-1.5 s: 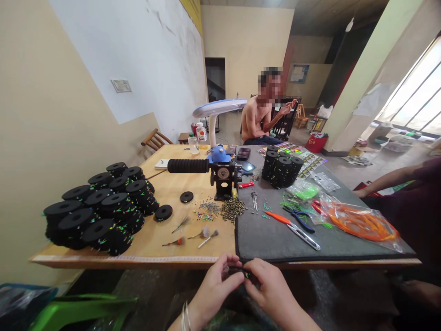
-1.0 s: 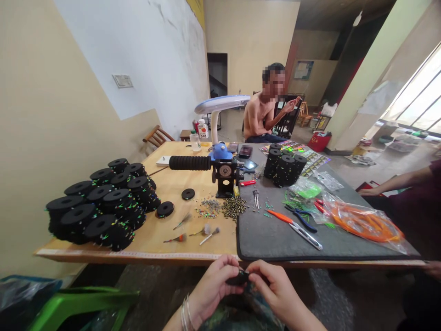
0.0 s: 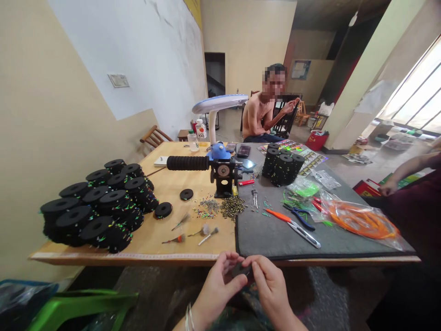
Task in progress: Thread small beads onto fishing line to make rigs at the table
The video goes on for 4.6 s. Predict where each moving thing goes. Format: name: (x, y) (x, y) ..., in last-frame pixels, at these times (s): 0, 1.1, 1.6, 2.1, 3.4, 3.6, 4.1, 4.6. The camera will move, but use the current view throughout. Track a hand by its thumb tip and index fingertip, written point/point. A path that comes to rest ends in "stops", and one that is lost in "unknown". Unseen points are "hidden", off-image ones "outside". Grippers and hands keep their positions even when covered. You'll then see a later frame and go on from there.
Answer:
black foam spool: (242, 273) (244, 280) (244, 282) (244, 284) stops
left hand: (246, 278)/(241, 259) (249, 278)/(244, 270) (248, 278)/(246, 271) (246, 284)/(244, 276) (244, 291)/(242, 279) (241, 293)/(241, 280) (240, 295)/(238, 279) (242, 294)/(240, 274)
right hand: (252, 263)/(243, 268) (249, 269)/(242, 278) (247, 270)/(242, 283) (247, 272)/(242, 283) (245, 277)/(240, 293) (248, 270)/(244, 285) (246, 282)/(243, 278) (246, 277)/(248, 286)

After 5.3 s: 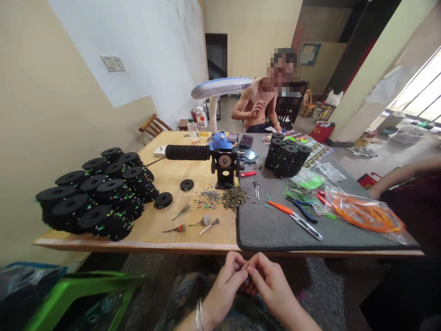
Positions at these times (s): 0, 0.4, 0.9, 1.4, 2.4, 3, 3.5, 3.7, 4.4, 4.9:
black foam spool: (246, 280) (246, 280) (244, 276) (244, 277) (245, 277) (244, 279) (242, 272) (236, 268) (218, 259) (215, 260)
left hand: (247, 272)/(244, 269) (246, 278)/(241, 270) (242, 275)/(236, 268) (242, 276)/(237, 269) (246, 279)/(244, 266) (246, 278)/(242, 268) (243, 276)/(237, 267) (237, 269)/(231, 263) (215, 264)/(214, 257) (212, 262)/(210, 257)
right hand: (246, 265)/(249, 274) (246, 265)/(248, 273) (256, 256)/(254, 259) (248, 266)/(251, 275) (249, 265)/(249, 273) (245, 267)/(247, 278) (259, 244)/(259, 250) (255, 237)/(255, 237) (218, 210)/(214, 211) (215, 207)/(213, 209)

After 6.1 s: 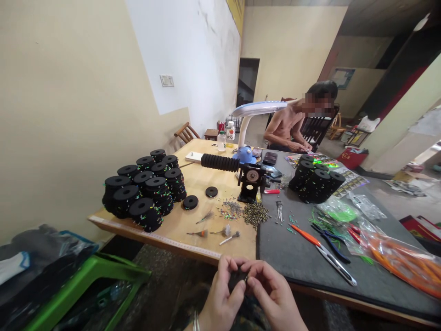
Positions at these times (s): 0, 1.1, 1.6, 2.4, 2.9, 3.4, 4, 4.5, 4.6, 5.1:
black foam spool: (238, 279) (242, 284) (243, 281) (242, 280) (239, 274) (241, 282) (245, 293) stops
left hand: (242, 280)/(238, 274) (248, 290)/(243, 270) (247, 283)/(242, 272) (248, 277)/(246, 273) (245, 287)/(239, 259) (243, 297)/(243, 267) (246, 307)/(247, 279) (247, 310)/(248, 283) stops
right hand: (249, 277)/(248, 284) (249, 276)/(249, 280) (252, 282)/(251, 292) (252, 289)/(250, 296) (256, 274)/(254, 281) (254, 288)/(255, 294) (257, 304)/(257, 310) (259, 306)/(262, 312) stops

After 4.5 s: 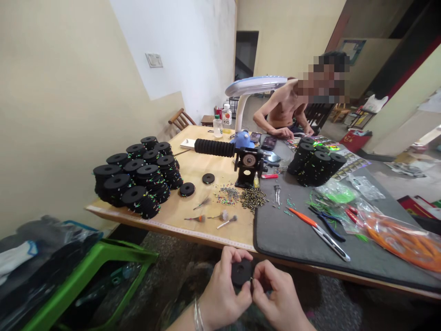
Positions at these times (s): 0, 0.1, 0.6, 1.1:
right hand: (255, 283)/(257, 288) (255, 282)/(257, 288) (255, 281)/(256, 288) (256, 270)/(254, 271)

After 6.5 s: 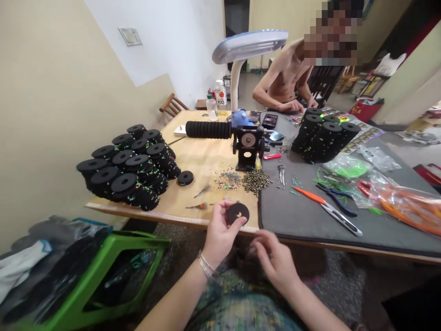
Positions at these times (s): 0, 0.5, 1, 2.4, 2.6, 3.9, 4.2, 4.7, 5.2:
black foam spool: (238, 215) (237, 270) hidden (229, 264) (227, 268) (263, 200) stops
left hand: (244, 217)/(233, 207) (239, 275)/(245, 268) unknown
right hand: (256, 245)/(252, 236) (255, 286)/(255, 290) (267, 274)/(265, 254) (295, 276)/(292, 277) (285, 258)/(280, 256) (298, 201)/(290, 209) (292, 204)/(286, 214) (298, 211)/(293, 208) (294, 213)/(289, 211)

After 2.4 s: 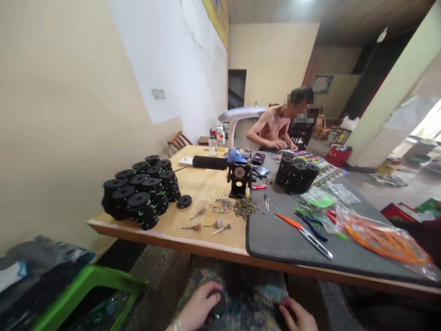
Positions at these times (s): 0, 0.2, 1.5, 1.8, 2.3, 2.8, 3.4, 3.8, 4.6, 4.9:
black foam spool: (216, 297) (214, 292) (251, 224) stops
left hand: (221, 296)/(223, 292) (218, 285)/(219, 279) (274, 226)/(272, 226) (269, 227)/(268, 229) (274, 234)/(273, 234) (270, 232)/(270, 235) (271, 231)/(267, 232) stops
right hand: (280, 306)/(279, 311) (267, 278)/(264, 278) (275, 222)/(271, 231) (271, 224)/(268, 235) (276, 231)/(274, 230) (273, 233)/(271, 233) stops

